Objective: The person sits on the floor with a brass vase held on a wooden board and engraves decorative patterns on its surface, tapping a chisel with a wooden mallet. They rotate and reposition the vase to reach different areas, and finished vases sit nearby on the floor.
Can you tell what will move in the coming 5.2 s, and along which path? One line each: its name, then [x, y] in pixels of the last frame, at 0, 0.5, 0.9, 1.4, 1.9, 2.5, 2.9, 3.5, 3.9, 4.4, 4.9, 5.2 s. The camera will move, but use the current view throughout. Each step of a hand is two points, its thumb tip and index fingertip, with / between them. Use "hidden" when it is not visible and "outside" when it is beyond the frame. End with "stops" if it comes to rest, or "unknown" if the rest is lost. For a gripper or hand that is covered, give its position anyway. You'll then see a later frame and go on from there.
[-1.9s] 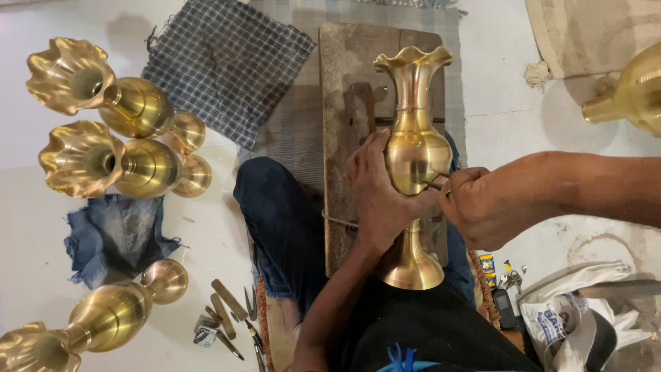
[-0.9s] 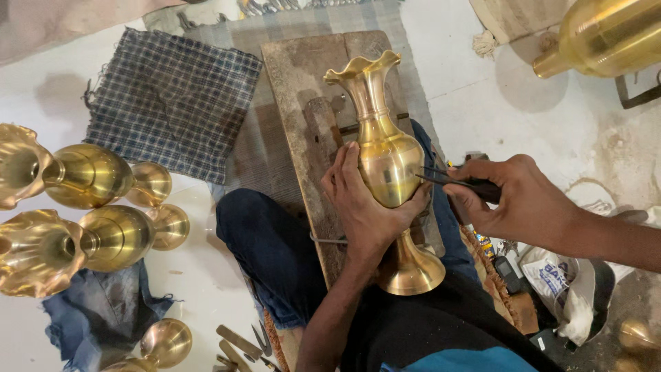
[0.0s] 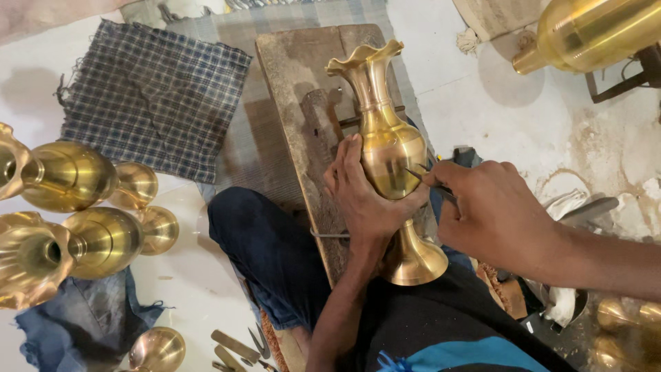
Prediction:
brass vase with fluted rim: [393, 160] [387, 166] [373, 167] [371, 163] [387, 158] [389, 162] [380, 166] [378, 159] [357, 162] [378, 176] [199, 299] [235, 279]
metal divider compass: [429, 179] [435, 176] [438, 163] [428, 156] [427, 172] [439, 147] [450, 166] [493, 129] [455, 180] [458, 179] [443, 177] [453, 181]
left hand: [424, 183]/[356, 138] [432, 188]/[358, 138] [424, 183]/[361, 134] [424, 184]/[362, 136] [431, 183]/[361, 135] [428, 180]/[361, 135] [429, 183]/[360, 137] [398, 171]/[357, 131] [387, 88]/[370, 99] [438, 111]/[409, 101] [214, 300]/[166, 313] [291, 303]/[229, 316]
right hand: [453, 211]/[442, 191] [461, 205]/[454, 190] [460, 175]/[478, 151] [470, 175]/[442, 155] [452, 162]/[464, 150] [462, 161]/[440, 131] [447, 180]/[460, 181] [483, 136]/[465, 123] [434, 169]/[435, 167] [435, 171]/[435, 165] [422, 173]/[428, 177] [431, 175]/[439, 165]

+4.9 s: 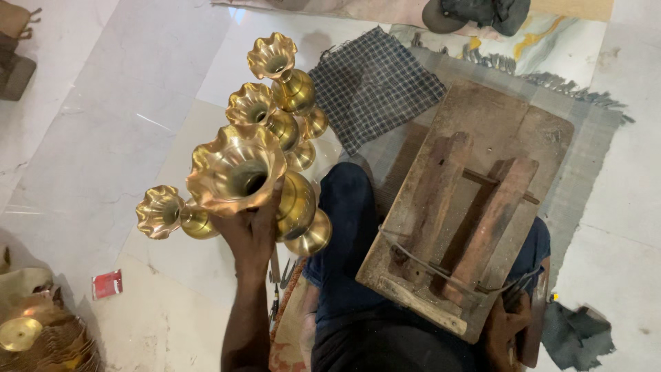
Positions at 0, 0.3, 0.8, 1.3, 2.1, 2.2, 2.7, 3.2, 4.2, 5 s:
brass vase with fluted rim: [274, 198] [299, 209] [358, 252] [413, 306] [459, 237] [463, 240] [486, 253] [486, 253] [468, 248] [475, 242]
metal divider compass: [513, 296] [521, 308] [498, 305] [516, 348] [479, 321] [487, 327] hidden hidden [545, 363] [545, 363]
small engraving chisel: hidden hidden hidden hidden hidden hidden hidden hidden [404, 258] [406, 232]
wooden stick mallet: [535, 315] [535, 315] [535, 315] [535, 315] [535, 315] [535, 315] [535, 315] [535, 315] [535, 315] [536, 302]
wire loop: [454, 282] [454, 282] [454, 282] [486, 328] [453, 298] [450, 294] [444, 295] stops
left hand: [276, 187]/[255, 172] [306, 230]/[275, 201] outside/[268, 333] outside [528, 187]/[489, 207] [485, 176]/[482, 189] [341, 256]/[332, 238] [305, 233]/[297, 225] [404, 255]/[397, 225] [419, 249]/[407, 218]
right hand: [498, 278]/[501, 286] [505, 286]/[522, 286] [481, 291]/[484, 297] [478, 331]/[489, 331] [452, 301]/[462, 308] [466, 308]/[475, 307] [530, 304]/[534, 308] [517, 318]/[537, 327] outside/[439, 362] [514, 306]/[547, 303]

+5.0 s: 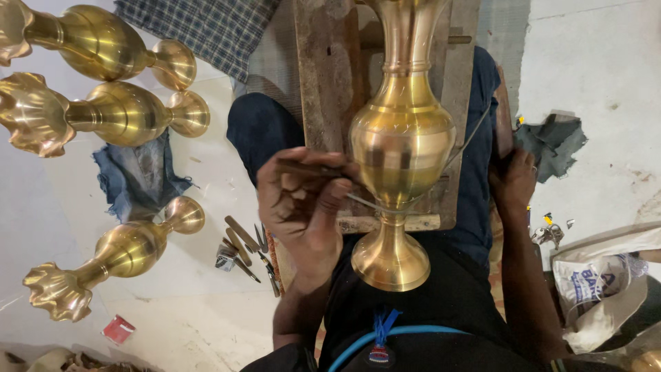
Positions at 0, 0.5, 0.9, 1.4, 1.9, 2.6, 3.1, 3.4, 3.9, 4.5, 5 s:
small engraving chisel: [315, 170] [377, 189] [386, 196] hidden hidden hidden [486, 196] [482, 200] [457, 188] [468, 188] [462, 204]
wooden stick mallet: [503, 129] [519, 186] [487, 171] [400, 208] [353, 198] [487, 187] [511, 181] [577, 203] [573, 173] [539, 153] [652, 202]
left hand: [342, 180]/[307, 153] [378, 182]/[373, 163] [375, 187]/[380, 174] [402, 198]/[389, 173] [401, 199]/[387, 183] [392, 210]/[418, 190] [440, 189]/[483, 182] [446, 196]/[477, 183] [409, 195]/[433, 172] [415, 176]/[470, 175] [419, 181]/[465, 185]
right hand: [482, 150]/[514, 130] [504, 213]/[494, 214] [484, 206]/[502, 207] [541, 234]/[520, 177] [543, 234]/[525, 181] [545, 240]/[546, 203] [490, 234]/[502, 227] [521, 230]/[531, 211] [549, 221]/[559, 208] [512, 222]/[527, 206] [566, 214]/[579, 204]

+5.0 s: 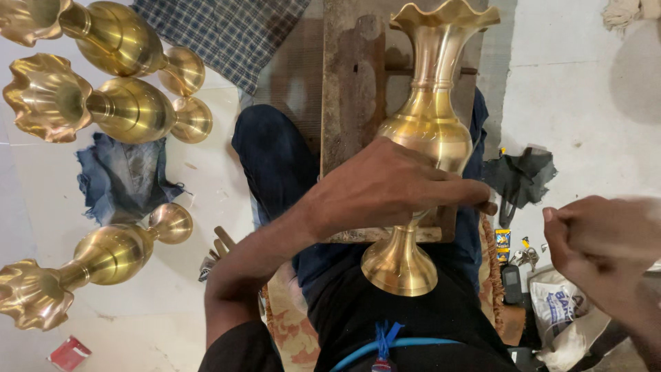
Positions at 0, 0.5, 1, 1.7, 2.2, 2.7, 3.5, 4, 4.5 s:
small engraving chisel: [483, 207] hidden hidden hidden hidden hidden hidden [475, 171] [484, 197]
wooden stick mallet: [615, 227] [500, 175] [446, 171] [415, 166] [426, 182] [397, 163] [464, 150] [491, 169] [513, 223]
left hand: [442, 187]/[489, 189] [406, 192]/[406, 190] [391, 183]/[390, 186] [394, 186]/[393, 185] [395, 194]/[396, 185] [391, 180]/[382, 163] [414, 215]/[430, 177] [422, 186]/[476, 156] [442, 181]/[492, 182]
right hand: [554, 229]/[565, 220] [580, 226]/[570, 192] [571, 213]/[557, 175] [546, 204]/[543, 166] [553, 218]/[549, 172] [548, 197]/[528, 152] [551, 211]/[543, 171] [484, 222]/[493, 207] [500, 230]/[511, 224]

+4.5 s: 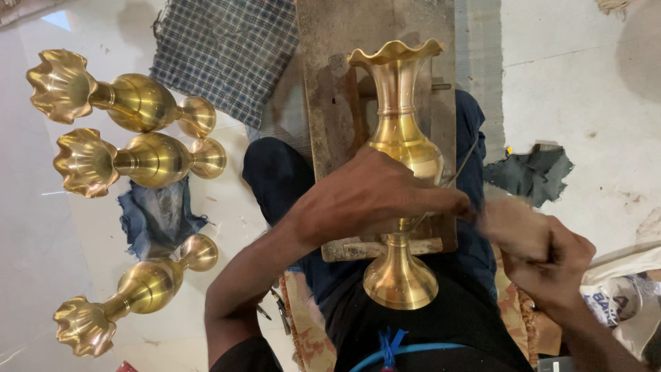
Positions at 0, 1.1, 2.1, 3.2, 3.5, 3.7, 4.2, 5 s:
small engraving chisel: [463, 212] hidden [382, 144] [417, 151] [393, 128] [406, 123] [397, 127] [312, 156]
wooden stick mallet: [516, 229] [426, 184] [482, 64] [518, 154] [535, 148] [524, 124] [510, 52] [446, 137]
left hand: [423, 199]/[466, 197] [377, 207]/[382, 197] [395, 145]/[393, 109] [397, 186]/[433, 127] [391, 165]/[405, 114] [390, 163]/[401, 104] [386, 153]/[400, 112] [384, 174]/[383, 160]
right hand: [503, 238]/[514, 230] [547, 207]/[534, 169] [551, 128]/[527, 47] [588, 203]/[560, 135] [586, 200]/[572, 124] [566, 180]/[549, 106] [594, 98]/[542, 19] [569, 146]/[467, 105]

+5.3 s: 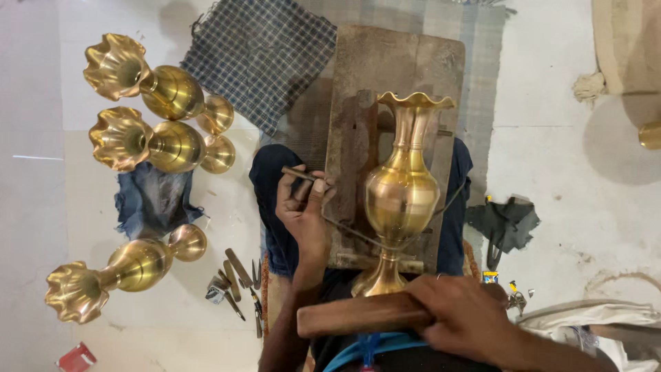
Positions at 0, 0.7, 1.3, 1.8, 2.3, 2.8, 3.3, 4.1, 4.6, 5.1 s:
brass vase with fluted rim: [401, 198] [402, 204] [432, 210] stops
small engraving chisel: [305, 177] [371, 198] [383, 223] [418, 228] [455, 233] [456, 247] [443, 216] [454, 193] [464, 220] [461, 214]
wooden stick mallet: [372, 313] [370, 328] [434, 214] [417, 217] [540, 265] [476, 285] [542, 213] [466, 231] [501, 261] [506, 249]
left hand: [320, 183]/[305, 168] [387, 208]/[375, 187] [381, 221]/[383, 209] [385, 233]/[391, 222] [407, 226]/[452, 223] [436, 235]/[466, 241] [412, 238]/[443, 203] [418, 211]/[458, 179] [433, 213]/[476, 209] [422, 208]/[472, 205]
right hand: [429, 327]/[410, 296] [420, 325]/[401, 291] [481, 255]/[475, 212] [508, 252]/[460, 214] [500, 286]/[524, 258] [467, 299]/[484, 291] [524, 261]/[525, 226] [450, 269]/[472, 235] [463, 279]/[484, 263] [474, 281]/[495, 257]

